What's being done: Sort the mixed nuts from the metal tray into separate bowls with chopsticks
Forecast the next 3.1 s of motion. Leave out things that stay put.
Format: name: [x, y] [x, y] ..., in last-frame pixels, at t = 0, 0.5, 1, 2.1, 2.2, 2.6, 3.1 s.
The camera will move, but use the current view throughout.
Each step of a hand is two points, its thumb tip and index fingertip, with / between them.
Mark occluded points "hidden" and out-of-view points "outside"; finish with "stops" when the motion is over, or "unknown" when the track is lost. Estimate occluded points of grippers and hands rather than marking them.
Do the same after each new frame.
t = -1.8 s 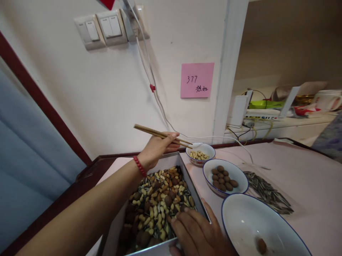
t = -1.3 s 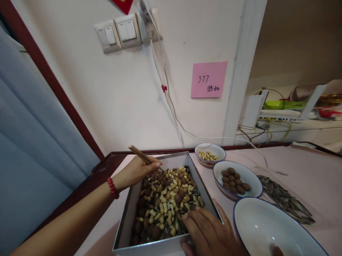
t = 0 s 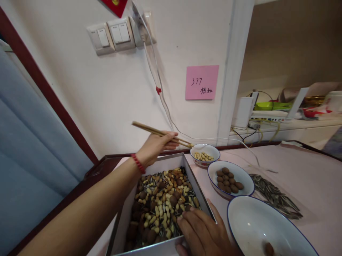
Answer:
pair of wooden chopsticks: [162, 134] [150, 147] [150, 165] [148, 158] stops
left hand: [176, 135]/[178, 136] [172, 146]/[172, 147] [163, 167]/[165, 168] [165, 162]/[163, 164] [164, 162]/[163, 164] [167, 165]/[167, 165] [162, 160]/[161, 163]
right hand: [178, 236]/[178, 220] [178, 236]/[177, 220] [179, 230]/[178, 213] stops

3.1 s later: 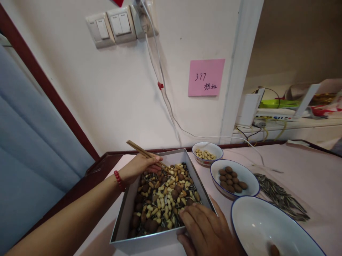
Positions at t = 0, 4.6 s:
pair of wooden chopsticks: [150, 156] [236, 229]
left hand: [163, 158]/[163, 161] [174, 247]/[180, 234]
right hand: [182, 230]/[180, 214] [241, 221]/[224, 224]

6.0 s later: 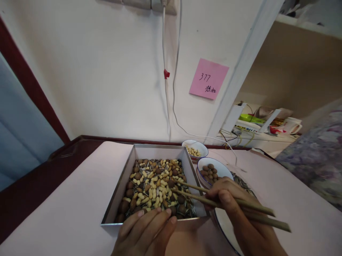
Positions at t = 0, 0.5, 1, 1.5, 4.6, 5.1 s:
pair of wooden chopsticks: [222, 202] [212, 201] [219, 201] [210, 197] hidden hidden
right hand: [220, 191]/[211, 203] [206, 191]/[203, 207] [210, 190]/[206, 203] [203, 183]/[203, 201] unknown

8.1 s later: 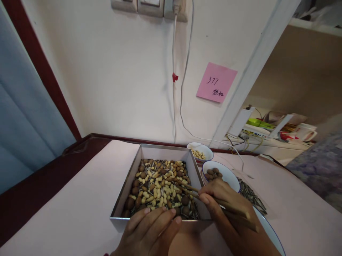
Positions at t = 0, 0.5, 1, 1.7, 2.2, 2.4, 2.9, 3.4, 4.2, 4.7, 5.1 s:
pair of wooden chopsticks: [210, 201] [209, 201] [205, 201] [207, 200] [266, 204] [254, 202] [224, 198] [208, 198] [232, 204] [253, 209] [211, 192]
brown almond: hidden hidden hidden [177, 182] [202, 172] hidden hidden hidden [244, 228] hidden hidden
right hand: [205, 197]/[201, 205] [200, 193]/[197, 205] [196, 196]/[194, 206] [200, 194]/[199, 206] [303, 221]/[275, 213] unknown

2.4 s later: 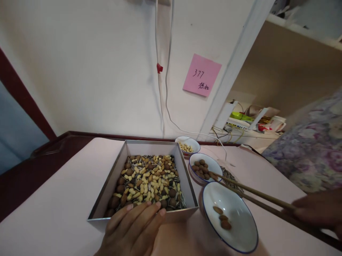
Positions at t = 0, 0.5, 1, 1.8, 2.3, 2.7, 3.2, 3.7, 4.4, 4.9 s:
pair of wooden chopsticks: [230, 189] [204, 188] [191, 189] [211, 192] [229, 195] [194, 183] stops

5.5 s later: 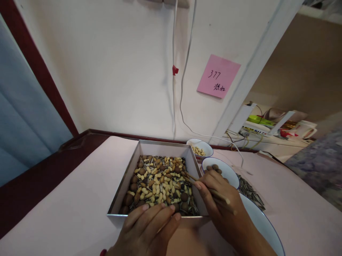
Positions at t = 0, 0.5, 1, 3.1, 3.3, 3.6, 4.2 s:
pair of wooden chopsticks: [208, 191] [223, 197] [246, 208] [216, 200] [208, 198] [204, 197] [251, 176]
pale peanut: hidden hidden hidden hidden hidden [166, 179] [197, 142]

